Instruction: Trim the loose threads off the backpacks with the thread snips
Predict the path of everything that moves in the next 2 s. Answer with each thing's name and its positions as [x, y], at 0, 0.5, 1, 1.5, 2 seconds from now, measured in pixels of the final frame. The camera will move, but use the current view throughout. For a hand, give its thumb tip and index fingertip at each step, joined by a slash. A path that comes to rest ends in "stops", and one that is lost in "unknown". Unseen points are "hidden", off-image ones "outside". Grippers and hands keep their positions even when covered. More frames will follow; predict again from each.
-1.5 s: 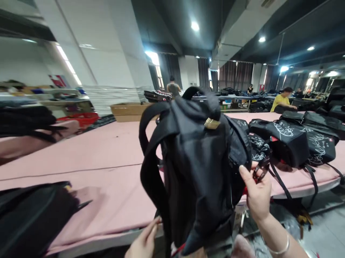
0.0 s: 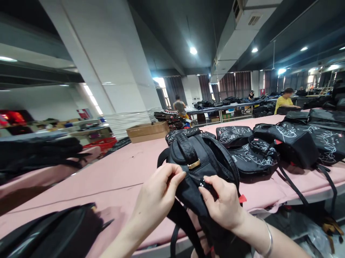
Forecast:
black backpack with gold buckles: [208, 185] [205, 188] [204, 187] [196, 195] [187, 202]
thread snips: [207, 186] [212, 190] [213, 202] [239, 149] [210, 160]
left hand: [182, 172]/[178, 182] [159, 161]/[162, 173] unknown
right hand: [204, 190]/[202, 183] [207, 195]/[206, 186] [217, 203]/[209, 182] [234, 147]/[230, 146] [209, 159]/[200, 158]

